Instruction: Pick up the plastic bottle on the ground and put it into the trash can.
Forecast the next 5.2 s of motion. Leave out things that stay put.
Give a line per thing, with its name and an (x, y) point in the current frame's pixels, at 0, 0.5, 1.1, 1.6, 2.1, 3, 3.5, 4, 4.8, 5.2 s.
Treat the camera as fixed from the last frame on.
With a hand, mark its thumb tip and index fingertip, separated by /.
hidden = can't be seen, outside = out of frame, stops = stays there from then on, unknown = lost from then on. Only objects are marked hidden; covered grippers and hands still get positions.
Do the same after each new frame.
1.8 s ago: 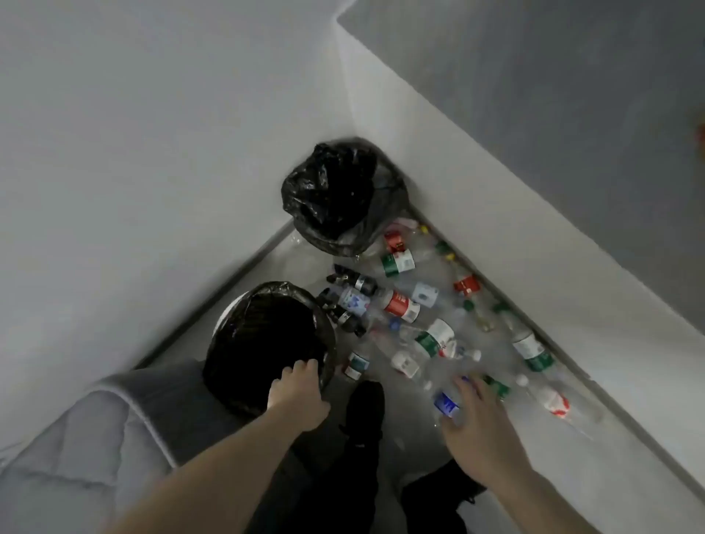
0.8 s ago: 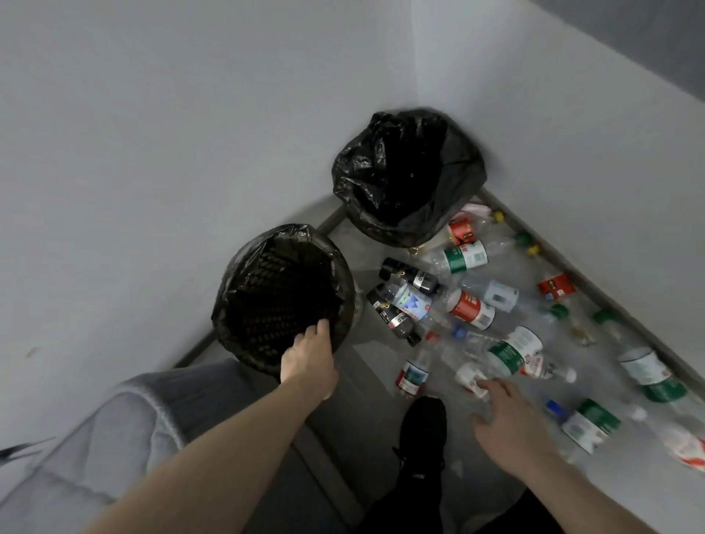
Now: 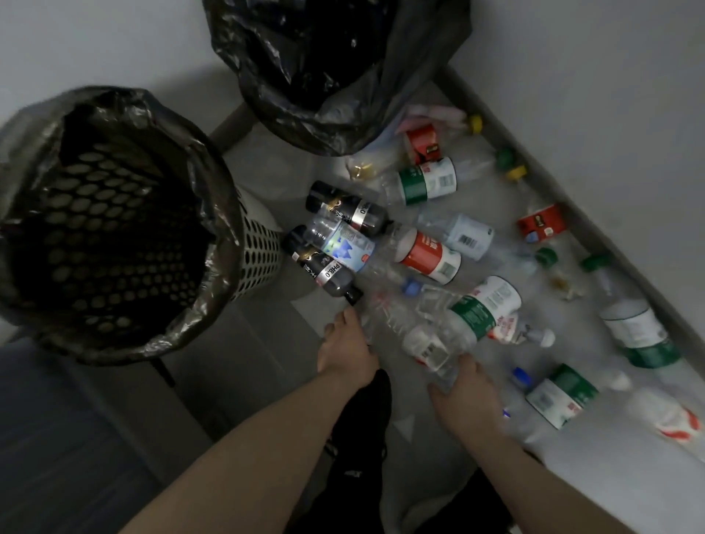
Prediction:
small clear bottle with red cap: (369, 319) (369, 349) hidden hidden outside hidden hidden hidden (131, 214) (137, 218)
clear bottle with white cap and white-orange label: (422, 344) (411, 347) (625, 463) hidden outside (178, 213) (205, 211) (208, 197) (176, 191) (185, 192)
left hand: (372, 348)/(354, 318) (379, 372)/(361, 342) unknown
right hand: (430, 383)/(458, 361) (398, 399)/(418, 374) unknown

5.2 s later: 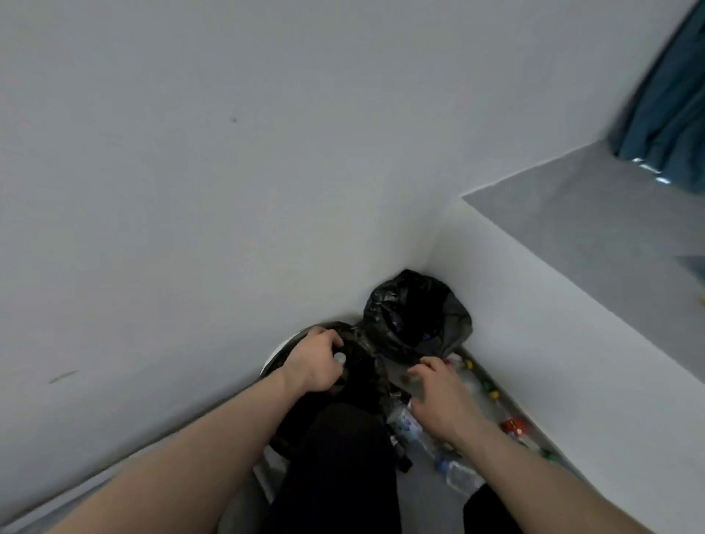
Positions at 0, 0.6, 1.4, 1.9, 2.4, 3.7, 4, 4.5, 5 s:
clear bottle with green cap and green-white label: hidden (489, 473) (489, 473) (491, 478) (495, 476) (325, 356) (303, 374) (297, 405) (311, 408)
clear bottle with green cap and green-white label: outside outside outside outside outside (417, 361) (366, 379) (367, 396) (369, 401)
left hand: (335, 364)/(340, 348) (528, 479)/(527, 461) (542, 508)/(534, 479) (522, 502)/(523, 493) (528, 493)/(529, 478) (353, 354)/(328, 331) (320, 373)/(303, 364) (299, 389)/(295, 387) (303, 407)/(302, 395)
right hand: (415, 399)/(409, 372) outside outside outside outside (454, 364)/(446, 345) (388, 376)/(391, 358) (381, 385)/(382, 371) (389, 392)/(386, 374)

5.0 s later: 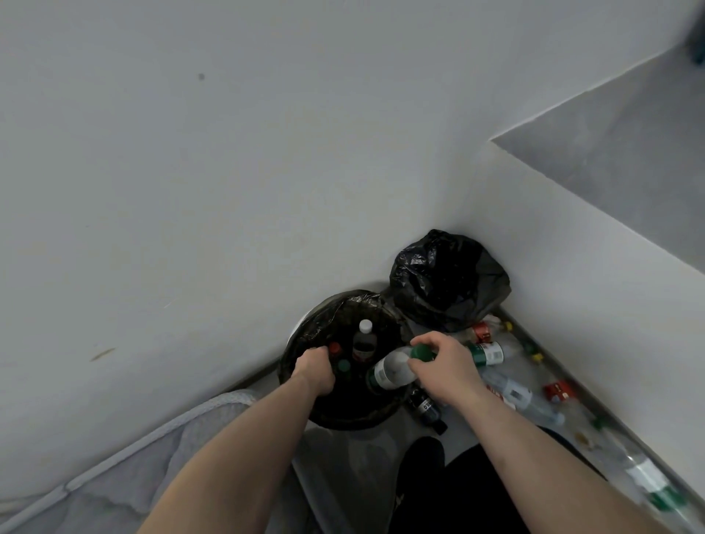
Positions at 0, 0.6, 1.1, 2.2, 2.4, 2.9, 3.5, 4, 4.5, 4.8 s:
clear bottle with green cap and green-white label: (343, 374) (365, 372) stops
clear bottle with green cap and green-white label: (397, 368) (384, 369) (364, 377) (374, 395) (376, 397) (370, 392) (373, 394) (375, 395) (373, 388) (373, 388)
left hand: (329, 375)/(329, 363) (260, 364)/(259, 370) (259, 363)/(250, 377) (265, 364)/(256, 374) stops
right hand: (412, 361)/(410, 342) (392, 359)/(389, 341) (366, 366)/(362, 351) (367, 371)/(371, 364) (363, 371)/(371, 355) (365, 351)/(368, 347) (379, 350)/(382, 348) (368, 370)/(386, 333) (373, 361)/(380, 331) (380, 343)/(380, 312)

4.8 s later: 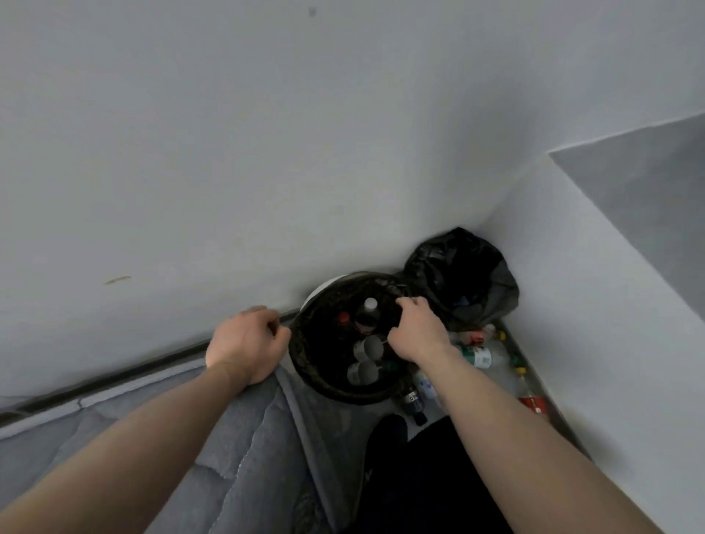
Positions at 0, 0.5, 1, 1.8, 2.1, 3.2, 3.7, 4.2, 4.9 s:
clear bottle with pale blue label and cap: (494, 397) (494, 397) (494, 397) (494, 397) (494, 397) (620, 428) (685, 496) (469, 389) (362, 335)
clear bottle with green cap and green-white label: hidden (583, 488) (583, 488) (583, 488) (583, 488) (701, 525) outside (600, 416) (491, 335)
left hand: (283, 329)/(272, 339) (431, 348)/(439, 323) (697, 532)/outside (536, 518)/(538, 497) (552, 467)/(547, 444) (646, 454)/(661, 436) outside (494, 375)/(478, 368) (384, 322)/(369, 316)
right hand: (396, 330)/(399, 300) (639, 474)/(644, 415) outside outside outside/(648, 517) outside outside (639, 394)/(631, 378) (523, 312)/(532, 292)

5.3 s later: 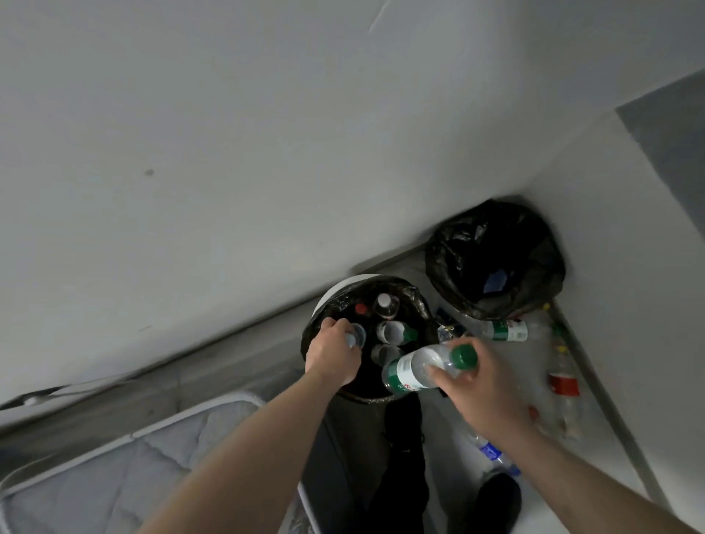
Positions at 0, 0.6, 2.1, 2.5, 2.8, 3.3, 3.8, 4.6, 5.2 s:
clear bottle with green cap and green-white label: (424, 368) (407, 351) (353, 363) (368, 370) stops
left hand: (354, 345)/(351, 333) (343, 340)/(346, 329) (288, 391)/(289, 392) (291, 392)/(292, 396) (295, 386)/(298, 389) (293, 381)/(299, 376) (382, 462)/(386, 435) outside/(535, 514) (505, 496)/(510, 479)
right hand: (427, 370)/(446, 354) (410, 352)/(425, 332) (358, 382)/(355, 357) (389, 393)/(385, 369) (426, 419)/(422, 388) (435, 419)/(443, 387) outside outside outside/(583, 533)

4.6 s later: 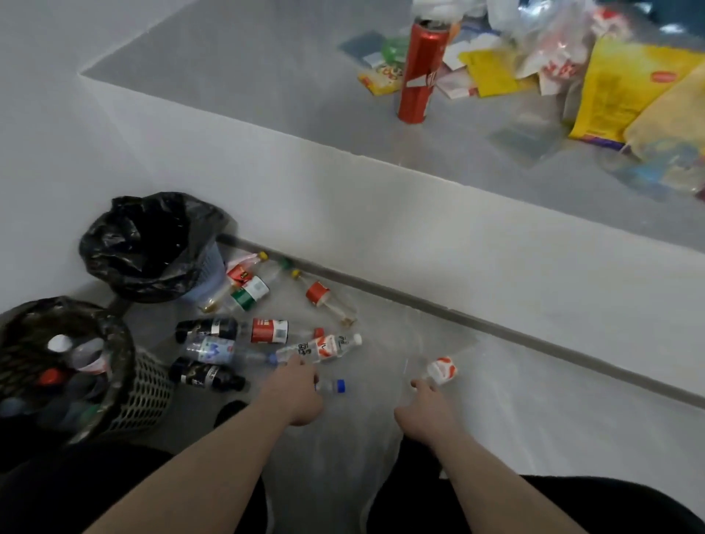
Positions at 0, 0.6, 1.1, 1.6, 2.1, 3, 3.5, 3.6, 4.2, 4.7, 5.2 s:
small bottle with dark blue label and cap: (319, 385) (309, 390) (278, 407) (279, 415) (323, 379) outside outside (4, 434) (0, 449) stops
clear bottle with white cap and white-orange label: (443, 370) (443, 370) (420, 355) (406, 367) (402, 354) (94, 319) outside (15, 349) outside outside (3, 408)
left hand: (320, 394)/(317, 380) (342, 412)/(343, 396) (305, 413)/(314, 396) (305, 443)/(310, 428) (314, 401)/(327, 382) outside outside outside outside outside outside
right hand: (399, 409)/(413, 383) (403, 398)/(414, 377) (396, 394)/(400, 375) (390, 413)/(390, 395) (392, 386)/(393, 366) (40, 302)/(56, 288) outside outside/(3, 321) outside outside outside

